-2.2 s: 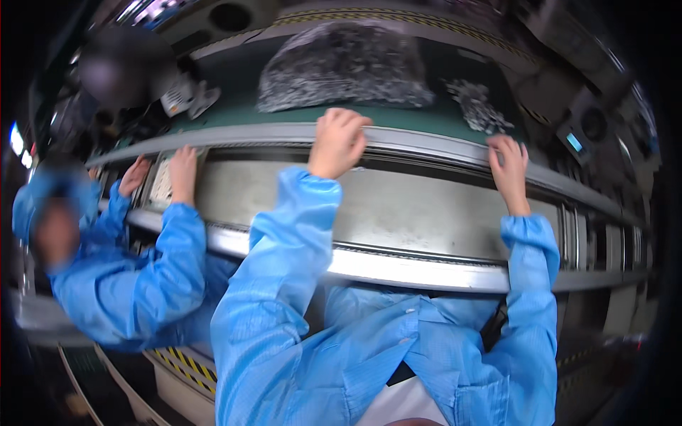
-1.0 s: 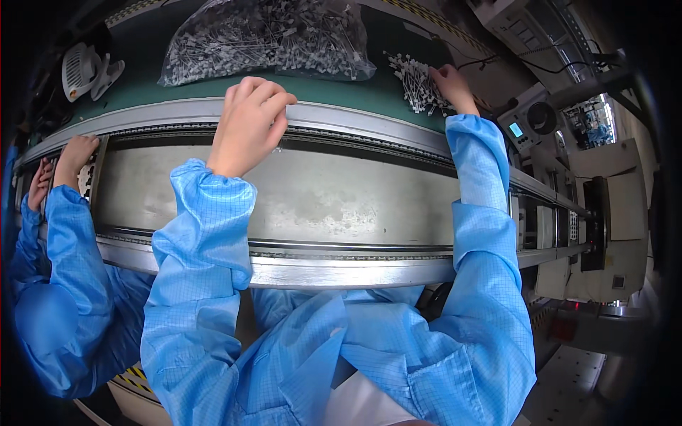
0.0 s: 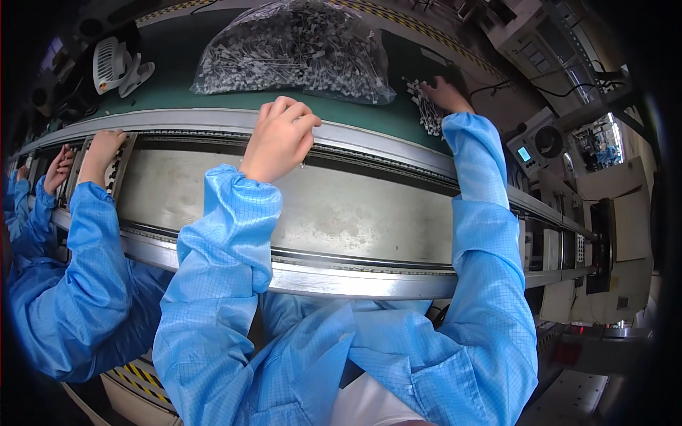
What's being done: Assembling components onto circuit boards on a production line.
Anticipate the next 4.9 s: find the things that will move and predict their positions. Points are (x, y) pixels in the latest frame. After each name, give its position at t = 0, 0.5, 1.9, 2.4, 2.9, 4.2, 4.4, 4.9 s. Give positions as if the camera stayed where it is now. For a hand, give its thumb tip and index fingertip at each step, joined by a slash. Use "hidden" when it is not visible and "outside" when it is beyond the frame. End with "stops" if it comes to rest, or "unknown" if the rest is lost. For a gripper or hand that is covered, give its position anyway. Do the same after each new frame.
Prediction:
right hand: (421, 86)/(436, 86) (413, 80)/(413, 71) (427, 87)/(424, 82) (440, 60)/(440, 59) (458, 105)/(453, 95) (468, 120)/(461, 114) (478, 108)/(472, 100) (479, 116)/(473, 114)

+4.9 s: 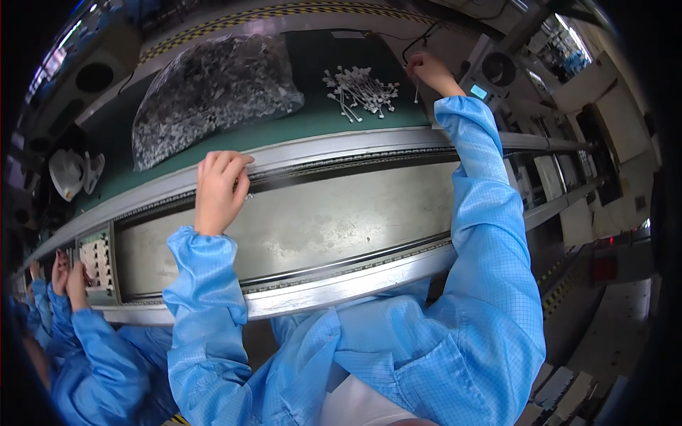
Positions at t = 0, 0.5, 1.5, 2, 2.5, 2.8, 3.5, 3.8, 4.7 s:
left hand: (243, 171)/(250, 160) (380, 101)/(381, 87) (362, 97)/(350, 79) (363, 107)/(355, 79) (360, 103)/(352, 78) (368, 100)/(349, 69) (348, 94)/(332, 70) (349, 95)/(340, 75) (349, 98)/(338, 80)
right hand: (412, 73)/(405, 73) (384, 84)/(390, 81) (374, 92)/(374, 85) (382, 84)/(377, 84) (409, 66)/(403, 67) (394, 96)/(392, 88) (382, 81)/(382, 74) (378, 96)/(376, 83) (377, 79)/(371, 76)

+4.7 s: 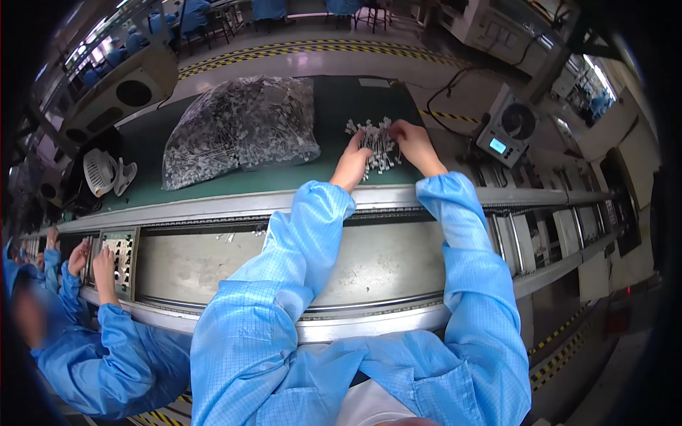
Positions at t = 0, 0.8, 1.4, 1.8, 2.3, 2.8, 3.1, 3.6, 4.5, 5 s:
left hand: (369, 149)/(362, 129) (299, 170)/(297, 157) (355, 235)/(361, 222) (358, 246)/(365, 230) stops
right hand: (399, 131)/(394, 128) (391, 187)/(390, 184) (363, 225)/(361, 217) (361, 243)/(357, 226) (362, 244)/(356, 228) (357, 245)/(352, 228) (357, 245)/(352, 229) (355, 247)/(351, 233) stops

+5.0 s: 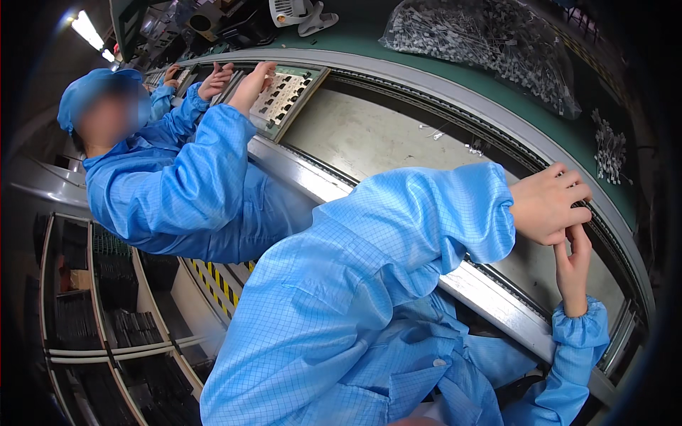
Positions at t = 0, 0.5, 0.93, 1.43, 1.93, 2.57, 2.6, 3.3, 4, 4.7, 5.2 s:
green carrier with circuit board panel: (280, 98) (280, 98) (280, 98) (280, 98) (280, 98) (280, 98) (280, 98) (280, 98) (280, 98) (402, 133) (452, 166)
white connector wire: hidden hidden hidden hidden hidden (583, 124) (581, 120) (467, 113) hidden hidden (403, 27)
white connector wire: hidden hidden hidden hidden hidden hidden hidden hidden (608, 163) (601, 162) (528, 91)
left hand: (561, 231)/(580, 220) (561, 230)/(580, 220) (561, 231)/(578, 220) (554, 185)/(573, 168) (585, 176)/(585, 161) (575, 122)/(576, 118) (574, 120)/(575, 116) (455, 100)/(453, 92) (292, 70)/(291, 69) (339, 88)/(335, 88) (397, 58)/(397, 55)
right hand: (556, 230)/(560, 214) (556, 234)/(559, 213) (555, 234)/(557, 213) (614, 192)/(617, 182) (595, 171)/(595, 161) (618, 161)/(615, 159) (620, 163)/(616, 159) (639, 179)/(633, 170) (614, 171)/(612, 165) (607, 173)/(605, 167) (531, 118)/(532, 120)

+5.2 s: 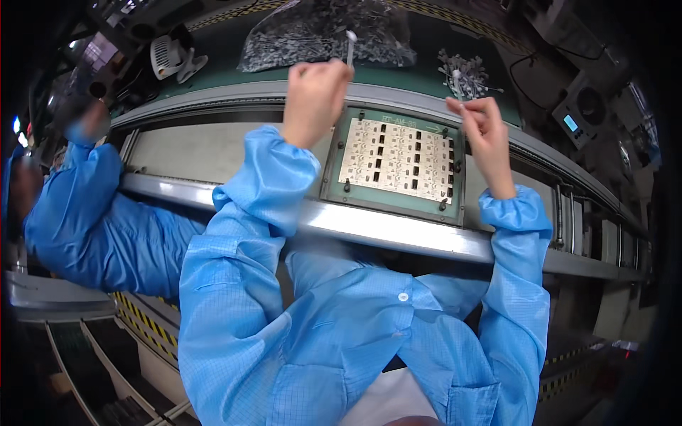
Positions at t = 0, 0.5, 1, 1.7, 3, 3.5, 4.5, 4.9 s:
white connector wire: (351, 51) (355, 100) (358, 100) (355, 102) hidden hidden (357, 101) (357, 101)
white connector wire: (459, 91) (419, 106) (402, 110) (395, 105) hidden hidden (392, 110) (392, 110)
white connector wire: hidden hidden hidden hidden hidden hidden (422, 63) (365, 105)
left hand: (345, 81)/(346, 78) (350, 127)/(351, 125) (349, 128)/(352, 126) (349, 136)/(354, 131) (421, 91)/(428, 80) (418, 74)/(421, 68) (409, 62)/(408, 58) (347, 126)/(351, 124)
right hand: (464, 111)/(465, 112) (429, 135)/(430, 131) (406, 132)/(408, 129) (399, 133)/(400, 130) (474, 105)/(478, 86) (461, 102)/(458, 93) (467, 99)/(466, 96) (470, 101)/(466, 93)

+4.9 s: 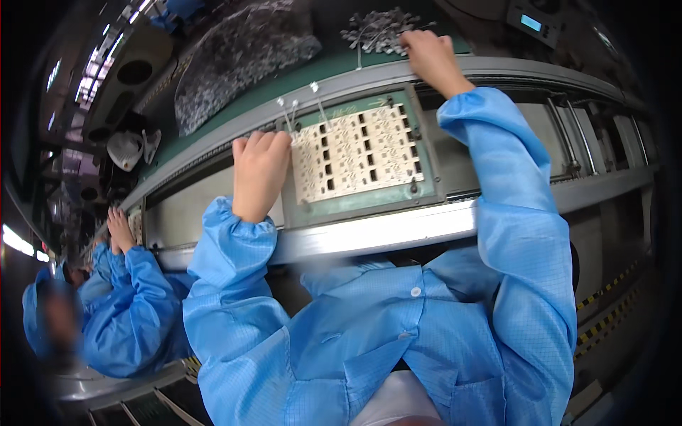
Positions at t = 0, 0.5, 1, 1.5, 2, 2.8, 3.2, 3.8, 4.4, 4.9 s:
white connector wire: (293, 118) (289, 129) (287, 128) (285, 123) (282, 126) hidden hidden hidden (288, 134) (288, 134)
white connector wire: hidden hidden (433, 11) (468, 4) outside (371, 74) (358, 88) (361, 94) stops
white connector wire: hidden hidden hidden hidden hidden hidden hidden hidden (331, 35) (289, 109)
left hand: (288, 146)/(288, 143) (291, 157)/(290, 153) (293, 155)/(296, 151) (311, 156)/(307, 152) (308, 157)/(306, 155) (306, 124)/(303, 122) (345, 73)/(354, 64) (352, 71)/(357, 65) (314, 18)/(313, 15) (263, 128)/(265, 115)
right hand: (412, 48)/(404, 42) (409, 20)/(414, 19) (438, 4)/(435, 1) (466, 12)/(463, 7) (446, 16)/(445, 7) (394, 84)/(390, 78) (379, 100)/(375, 94) (381, 117)/(383, 113) (395, 122)/(392, 119) (389, 116)/(388, 113)

